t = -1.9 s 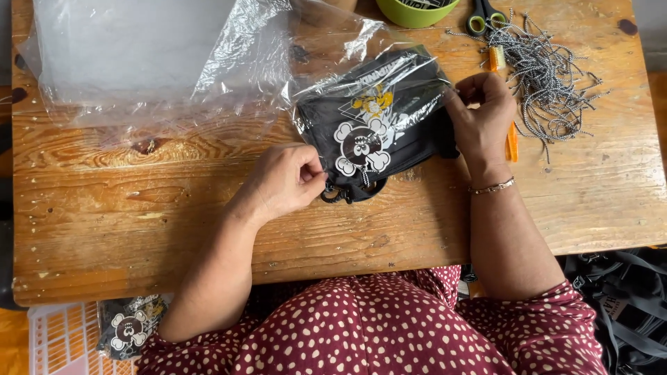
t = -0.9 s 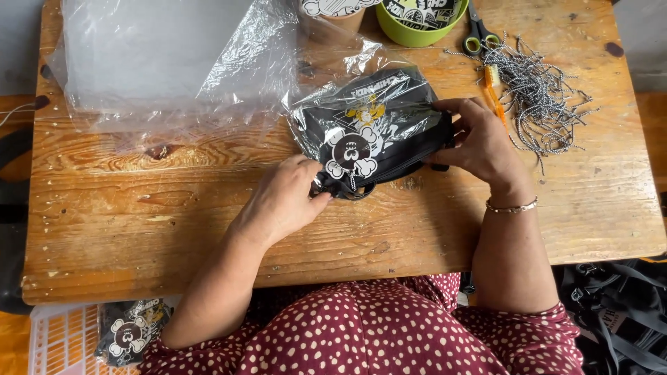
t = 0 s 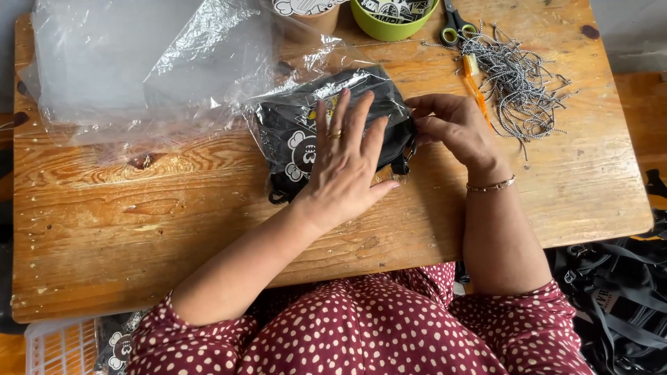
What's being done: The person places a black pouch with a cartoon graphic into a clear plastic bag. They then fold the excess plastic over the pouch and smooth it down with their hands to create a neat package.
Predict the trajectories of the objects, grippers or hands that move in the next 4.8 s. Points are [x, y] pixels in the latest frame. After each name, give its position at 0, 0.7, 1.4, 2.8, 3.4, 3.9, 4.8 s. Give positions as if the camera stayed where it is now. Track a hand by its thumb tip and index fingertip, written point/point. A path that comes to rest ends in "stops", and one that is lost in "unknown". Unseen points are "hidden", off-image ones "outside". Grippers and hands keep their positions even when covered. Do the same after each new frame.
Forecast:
black pouch with cartoon graphic: [333, 131] [316, 133] [318, 133] [336, 154] [330, 145] [352, 125] [332, 123]
clear plastic bag: [315, 94] [302, 104] [301, 106] [248, 152] [239, 150] [261, 133] [252, 136]
left hand: [393, 180]/[384, 120] [392, 159]/[389, 110] [375, 145]/[361, 123] [388, 125]/[382, 92] [381, 125]/[360, 97] [406, 146]/[373, 99] [406, 150]/[369, 106]
right hand: [411, 120]/[405, 104] [402, 130]/[399, 131] [409, 137]/[402, 135] [395, 129]/[409, 102] [377, 136]/[383, 138] [400, 111]/[408, 110] [373, 116]/[377, 96]

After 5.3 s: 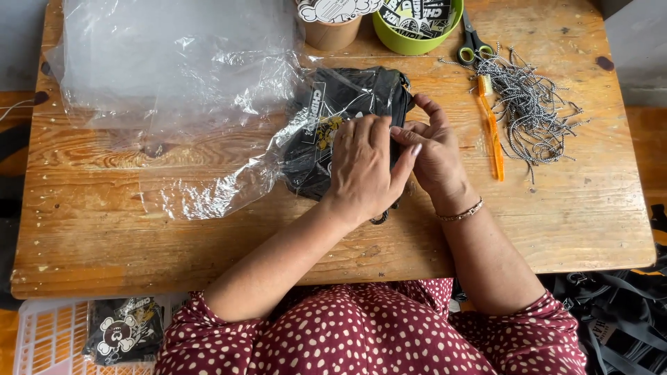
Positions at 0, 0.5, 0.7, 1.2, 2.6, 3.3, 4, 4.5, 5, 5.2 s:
black pouch with cartoon graphic: [346, 140] [340, 144] [339, 144] [341, 145] [358, 131] [351, 129] [354, 123] [362, 118] [362, 110] [360, 111]
clear plastic bag: [266, 135] [256, 141] [256, 140] [256, 141] [292, 109] [287, 112] [286, 108] [293, 105] [296, 100] [296, 99]
left hand: [417, 155]/[391, 121] [391, 91]/[379, 89] [384, 85]/[376, 83] [386, 76]/[384, 70] [375, 171]/[364, 164] [372, 176]/[367, 175] [375, 148]/[368, 153] [390, 172]/[369, 168] [386, 185]/[379, 183] [381, 188]/[376, 184]
right hand: [397, 129]/[416, 101] [385, 146]/[403, 105] [384, 145]/[398, 105] [381, 148]/[396, 108] [408, 124]/[408, 123] [389, 160]/[387, 129] [388, 139]/[394, 118] [401, 126]/[409, 118] stops

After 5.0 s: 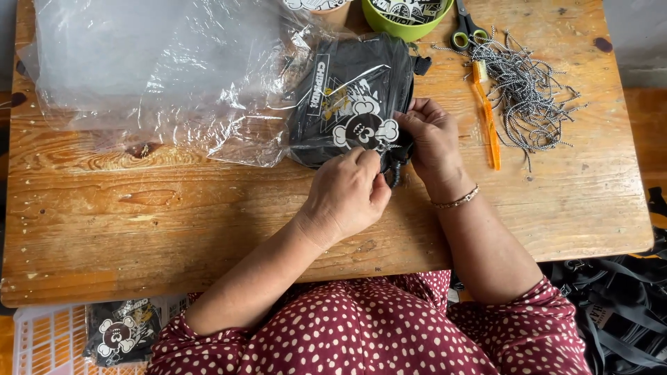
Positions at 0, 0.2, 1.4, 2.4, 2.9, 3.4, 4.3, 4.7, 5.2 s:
black pouch with cartoon graphic: [352, 102] [351, 103] [324, 113] [314, 111] [312, 115] [303, 113] [293, 106] [296, 106] [290, 106]
clear plastic bag: [283, 94] [283, 92] [278, 89] [285, 88] [291, 93] [281, 91] [270, 91] stops
left hand: [379, 179]/[372, 177] [374, 182]/[369, 178] [401, 118]/[384, 78] [410, 94]/[396, 90] [417, 70]/[418, 90] [411, 77]/[416, 89] [388, 141]/[374, 100] [390, 144]/[371, 96] [392, 152]/[372, 99]
right hand: [389, 113]/[401, 109] [391, 113]/[402, 110] [367, 139]/[367, 126] [378, 134]/[390, 145] [374, 143]/[385, 145] [362, 155]/[375, 141] [355, 153]/[374, 158] [380, 158]/[392, 158] [385, 170]/[393, 168]

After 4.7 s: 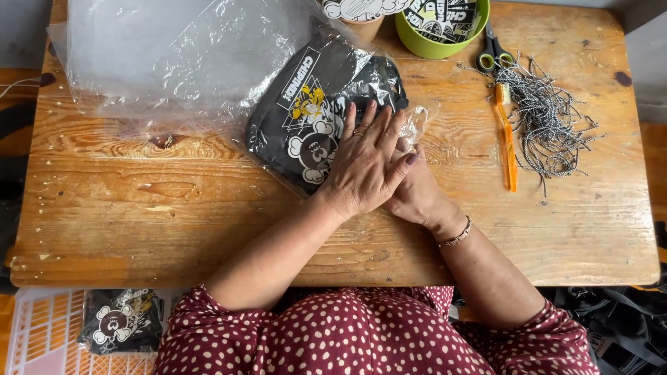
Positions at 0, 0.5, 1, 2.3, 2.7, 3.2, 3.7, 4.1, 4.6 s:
black pouch with cartoon graphic: [325, 112] [319, 112] [316, 108] [315, 112] [324, 118] [331, 127] [351, 132] stops
clear plastic bag: [304, 96] [303, 97] [307, 97] [305, 100] [305, 103] [308, 109] [326, 127] stops
left hand: [419, 159]/[404, 110] [421, 168]/[403, 114] [421, 168]/[404, 114] [409, 171]/[403, 123] [407, 183]/[395, 142] [429, 191]/[405, 151] [423, 163]/[407, 126] [425, 177]/[410, 130] [418, 161]/[411, 154]
right hand: [400, 170]/[411, 172] [402, 183]/[410, 181] [381, 168]/[387, 161] [405, 133]/[421, 115] [417, 123]/[437, 101] [421, 129]/[413, 117] [424, 142]/[441, 146] [421, 155]/[428, 149] [439, 123]/[446, 126]

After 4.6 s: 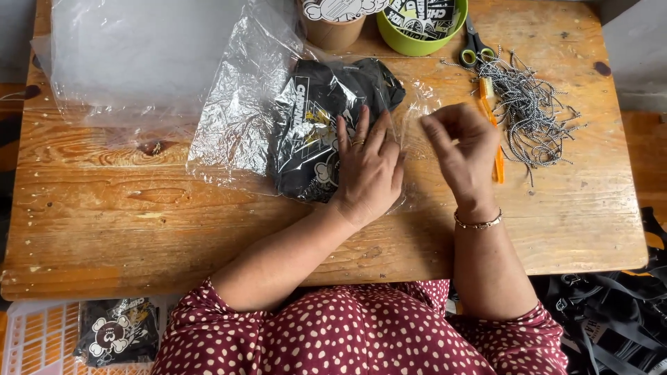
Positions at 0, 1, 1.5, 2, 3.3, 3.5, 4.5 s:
black pouch with cartoon graphic: [333, 130] [327, 132] [313, 122] [309, 122] [353, 132] [338, 132] [335, 129]
clear plastic bag: [315, 123] [321, 122] [317, 118] [315, 120] [349, 128] stops
left hand: [403, 156]/[397, 149] [425, 167]/[396, 128] [421, 167]/[393, 126] [420, 165]/[392, 123] [293, 76]/[262, 57] [315, 85]/[278, 62] [335, 99]/[297, 68]
right hand: [421, 117]/[428, 120] [389, 167]/[389, 161] [390, 163]/[390, 148] [385, 160]/[385, 133] [388, 148]/[400, 101] [378, 150]/[373, 131] [385, 142]/[393, 142]

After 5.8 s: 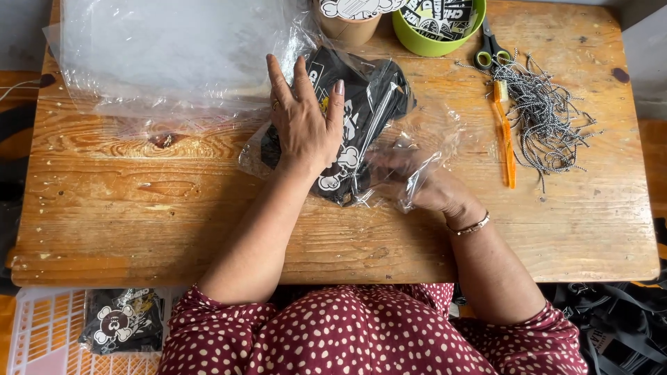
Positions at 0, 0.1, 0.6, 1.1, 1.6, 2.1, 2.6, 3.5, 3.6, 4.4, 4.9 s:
black pouch with cartoon graphic: [338, 125] [335, 124] [354, 131] [344, 132] [322, 132] [315, 131] [316, 131] [319, 132] [319, 131] [329, 137] [330, 138]
clear plastic bag: [352, 129] [350, 128] [369, 133] [363, 133] [359, 136] [353, 136] [354, 136] [358, 138] [359, 137] [378, 139] [378, 137]
left hand: [339, 86]/[299, 56] [337, 86]/[299, 59] [328, 101]/[277, 70] [416, 154]/[392, 115] [421, 161]/[395, 117] [420, 163]/[393, 115] [362, 107]/[360, 77] [398, 155]/[393, 111] [398, 156]/[393, 117] [404, 142]/[391, 103] [357, 137]/[340, 89]
right hand: [375, 191]/[361, 160] [369, 188]/[359, 162] [456, 140]/[425, 110] [422, 130]/[396, 125] [434, 117]/[371, 142] [428, 124]/[372, 145] [438, 115]/[373, 130] [480, 113]/[404, 136] [483, 123]/[412, 124] [382, 178]/[384, 137] [365, 155]/[383, 112]

